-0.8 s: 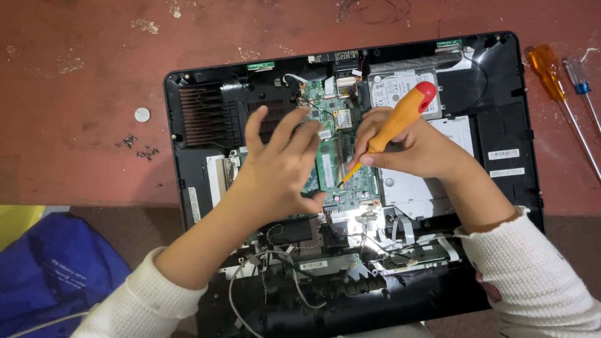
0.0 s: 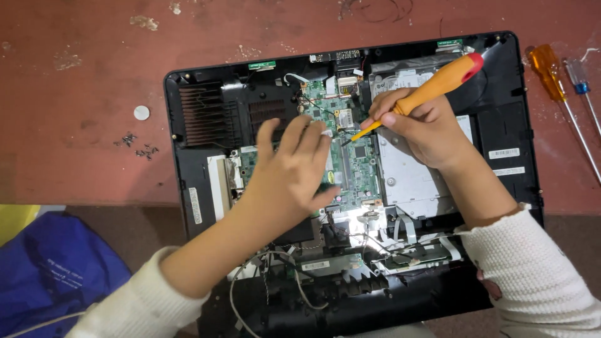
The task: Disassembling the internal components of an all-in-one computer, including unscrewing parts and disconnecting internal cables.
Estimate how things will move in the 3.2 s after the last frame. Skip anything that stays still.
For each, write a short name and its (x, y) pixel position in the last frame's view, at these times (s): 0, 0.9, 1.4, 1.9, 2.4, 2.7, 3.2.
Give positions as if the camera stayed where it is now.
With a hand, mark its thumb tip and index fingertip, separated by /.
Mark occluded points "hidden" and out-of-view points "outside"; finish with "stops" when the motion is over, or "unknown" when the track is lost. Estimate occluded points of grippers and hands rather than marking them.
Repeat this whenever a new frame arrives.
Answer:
yellow screwdriver with red cap: (419, 96) (416, 97) (415, 96) (420, 94) (422, 91) (424, 90) (431, 91)
green RAM module with white label: (330, 161) (328, 160) (328, 159) (326, 159) (302, 171) (300, 177) (111, 147)
left hand: (333, 192)/(323, 133) (331, 193)/(326, 134) (332, 189)/(327, 136) (329, 194)/(323, 137) (289, 201)/(298, 144) (293, 206)/(293, 143) (144, 173)/(67, 134)
right hand: (385, 120)/(382, 114) (380, 124)/(378, 117) (379, 122)/(376, 113) (382, 119)/(378, 113) (386, 115)/(382, 109) (390, 114)/(385, 107) (407, 116)/(400, 109)

